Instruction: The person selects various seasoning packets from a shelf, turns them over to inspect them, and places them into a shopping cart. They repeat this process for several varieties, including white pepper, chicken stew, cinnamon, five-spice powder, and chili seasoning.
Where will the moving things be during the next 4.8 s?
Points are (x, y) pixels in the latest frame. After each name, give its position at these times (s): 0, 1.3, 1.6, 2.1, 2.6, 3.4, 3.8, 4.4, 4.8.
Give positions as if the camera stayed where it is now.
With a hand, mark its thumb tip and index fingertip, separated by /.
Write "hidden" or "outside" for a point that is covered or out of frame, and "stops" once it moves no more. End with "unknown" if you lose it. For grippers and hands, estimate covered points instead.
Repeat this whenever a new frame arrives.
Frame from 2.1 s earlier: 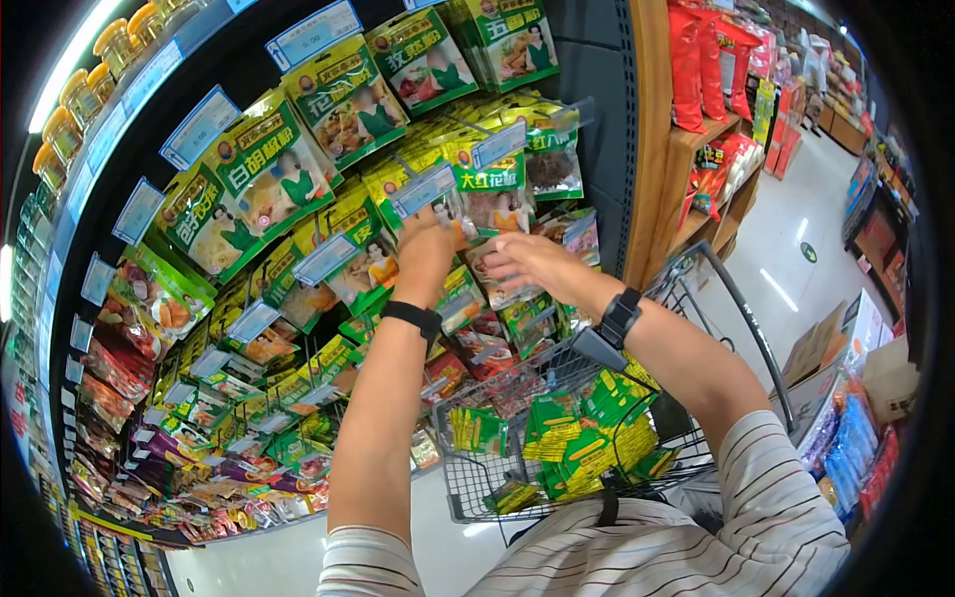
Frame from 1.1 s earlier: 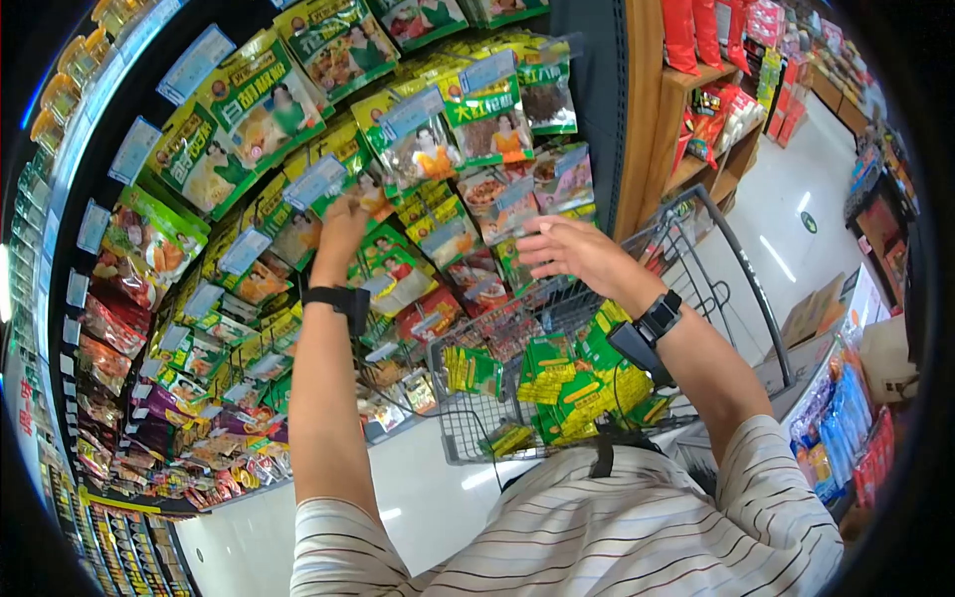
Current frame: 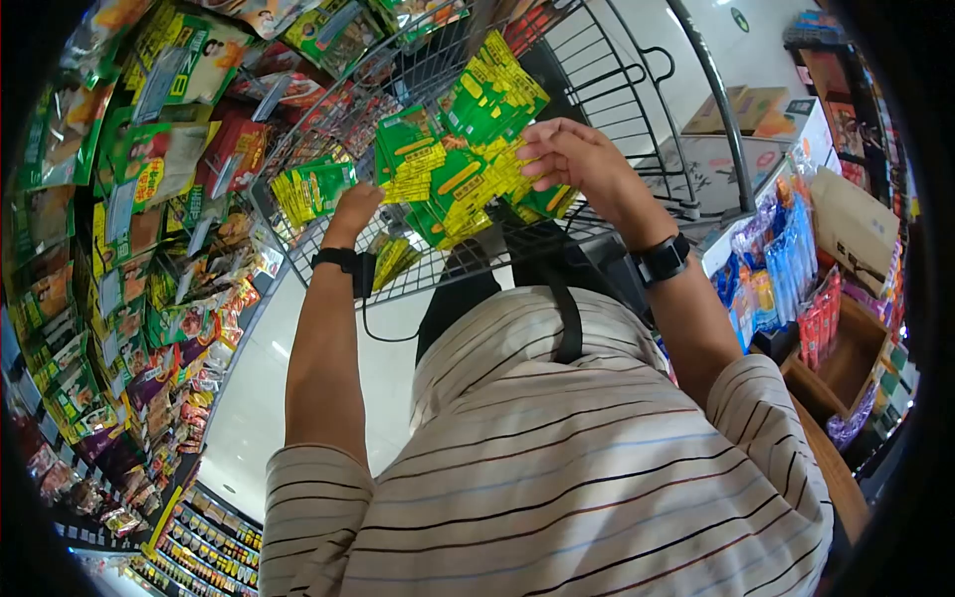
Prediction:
green and yellow cinnamon packet: hidden hidden (458, 173) (484, 162) (398, 234) (237, 246) (220, 262) (187, 301) (184, 345)
left hand: (382, 192)/(377, 199) (472, 190)/(467, 163) (470, 193)/(473, 185) (467, 187)/(466, 182) (259, 201)/(297, 174) (245, 315)/(240, 266) (218, 323)/(222, 290) (222, 298)/(233, 248) (183, 361)/(210, 278)
right hand: (548, 130)/(530, 141) (550, 117)/(538, 125) (547, 121)/(536, 128) (518, 167)/(509, 133) (419, 194)/(402, 176) (312, 275)/(291, 234) (293, 299)/(284, 257) (273, 419)/(210, 363) (309, 446)/(270, 431)

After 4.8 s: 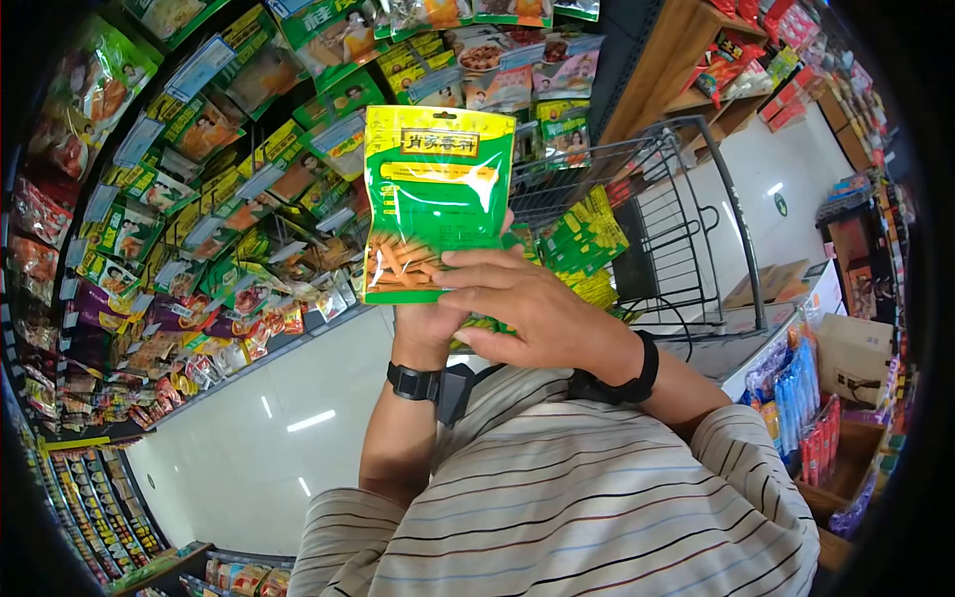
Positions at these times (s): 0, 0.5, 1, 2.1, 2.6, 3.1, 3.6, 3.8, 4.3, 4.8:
green and yellow cinnamon packet: (436, 204) (431, 211) (423, 214) (459, 198) (470, 164) (382, 142) (340, 143) (330, 148) (341, 89) (344, 52)
left hand: (400, 224)/(468, 192) (397, 229)/(468, 196) (395, 229)/(458, 197) (428, 211)/(443, 185) (406, 162)/(404, 144) (338, 146)/(341, 132) (297, 149)/(302, 133) (287, 152)/(295, 137) (292, 95)/(305, 82) (299, 51)/(310, 40)
right hand: (472, 337)/(452, 304) (474, 344)/(452, 317) (490, 320)/(475, 310) (483, 232)/(468, 191) (516, 165)/(490, 155) (483, 90)/(467, 95) outside outside outside outside

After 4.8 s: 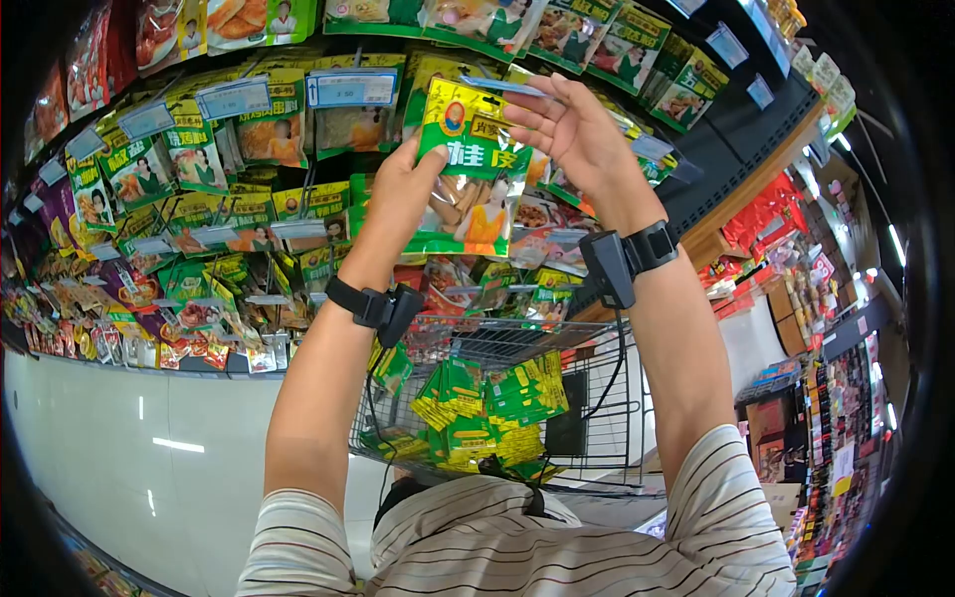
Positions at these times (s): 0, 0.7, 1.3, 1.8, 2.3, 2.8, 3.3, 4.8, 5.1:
green and yellow cinnamon packet: (467, 172) (452, 141) (442, 130) stops
green and yellow cinnamon packet: hidden hidden hidden hidden hidden (473, 438) (469, 430) (530, 367) (524, 364)
left hand: (446, 149)/(451, 141) (428, 119)/(431, 121) (413, 175)/(393, 158) (481, 405)/(475, 411) (484, 413)/(477, 418) (472, 410)/(466, 417) (467, 413)/(464, 419) (502, 376)/(502, 367) (493, 383)/(490, 364)
right hand: (560, 77)/(534, 82) (563, 107)/(531, 107) (595, 319)/(572, 316) (572, 397)/(563, 400) (518, 419)/(513, 423) (491, 449)/(483, 441) (492, 434)/(488, 439) (579, 382)/(561, 369) (562, 393)/(548, 375)

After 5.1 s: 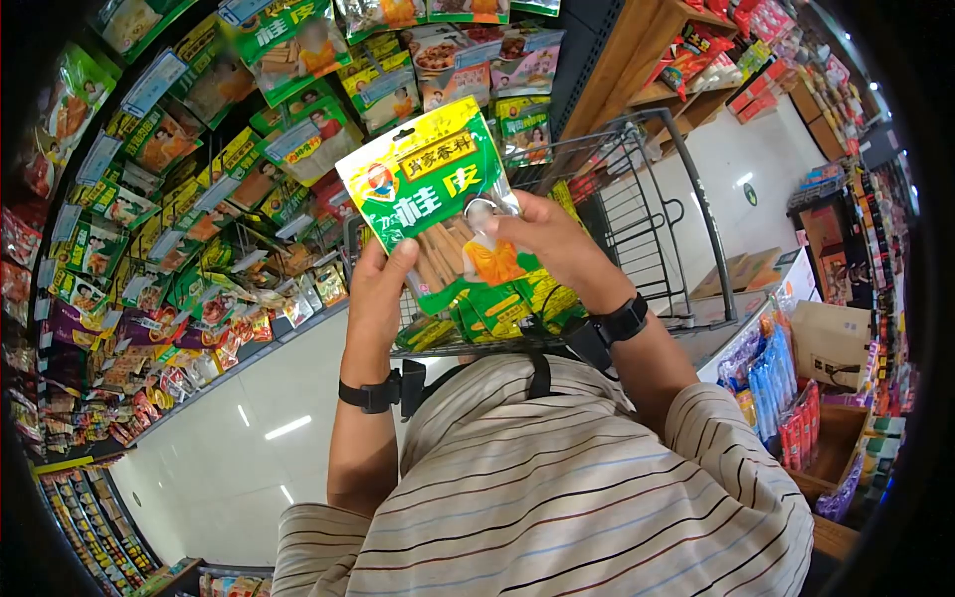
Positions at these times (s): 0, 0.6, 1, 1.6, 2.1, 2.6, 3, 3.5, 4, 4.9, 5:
green and yellow cinnamon packet: (437, 206) (437, 202) (436, 184) (383, 231) (387, 227) (433, 192) (432, 196) (381, 215) (385, 220) (441, 230) (444, 220)
left hand: (407, 240)/(410, 221) (413, 244)/(412, 223) (420, 229)/(401, 201) (381, 233)/(438, 204) (381, 228)/(441, 202) unknown
right hand: (490, 223)/(473, 208) (491, 222)/(477, 210) (482, 232)/(471, 198) (430, 353)/(391, 311) (431, 348)/(394, 309) (476, 290)/(453, 251) (475, 279)/(453, 246) (452, 284)/(437, 258) (467, 270)/(449, 257) (465, 243)/(449, 214) (473, 230)/(462, 212)

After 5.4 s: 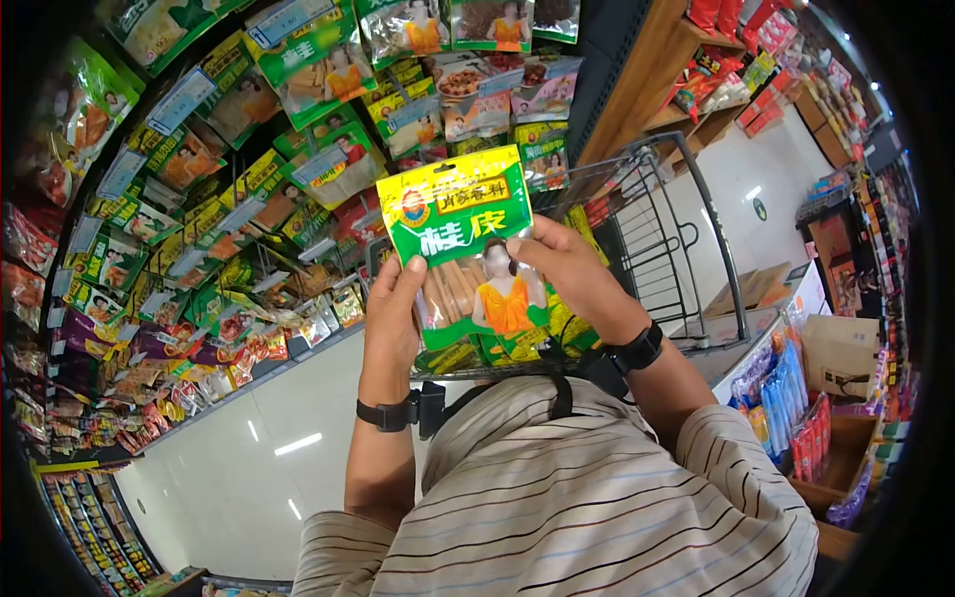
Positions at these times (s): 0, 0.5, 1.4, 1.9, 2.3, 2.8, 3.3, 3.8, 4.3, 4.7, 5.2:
green and yellow cinnamon packet: (466, 246) (382, 216) (324, 163) (332, 95) (331, 85) (326, 70) (308, 66) stops
blue and white hinged price tag: (288, 19) (288, 19) (284, 15) (274, 3) (276, 5) (286, 13) hidden hidden hidden hidden hidden
left hand: (417, 258)/(423, 243) (349, 237)/(348, 215) (275, 181)/(281, 163) (276, 107)/(285, 91) (282, 92)/(291, 80) (287, 78)/(291, 80) (285, 127)/(268, 121) (468, 275)/(467, 274) (508, 288)/(506, 294) (514, 283)/(512, 290) (508, 290)/(505, 295)
right hand: (513, 242)/(494, 237) (490, 144)/(471, 145) outside outside outside outside (513, 85)/(490, 86) (620, 236)/(608, 239) (595, 286)/(594, 293) (608, 318)/(613, 328) (605, 328)/(607, 326)

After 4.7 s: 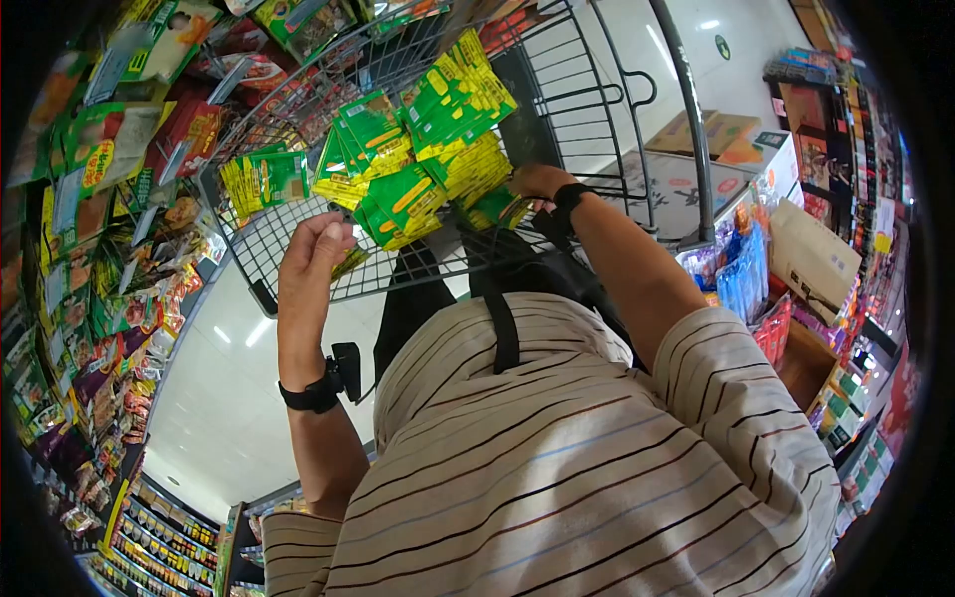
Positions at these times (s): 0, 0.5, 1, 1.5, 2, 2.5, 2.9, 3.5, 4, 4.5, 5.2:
green and yellow Sichuan peppercorn packet: (497, 206) (494, 204) (371, 195) (311, 257) (260, 283) (229, 276) (215, 245) (192, 224) (197, 189) (204, 199) (112, 135)
left hand: (333, 223)/(342, 219) (325, 238)/(335, 230) (365, 234)/(345, 185) (253, 266)/(268, 236) (214, 301)/(226, 271) (219, 316)/(208, 250) (198, 287)/(194, 224) (181, 272)/(175, 221) (184, 233)/(179, 192) (191, 247)/(190, 199) (92, 189)/(102, 128)
right hand: (517, 187)/(526, 197) (517, 190)/(520, 187) (432, 177)/(414, 178) (375, 159)/(354, 136) (292, 280)/(277, 260) (265, 280)/(239, 248) (281, 233)/(268, 206) unknown

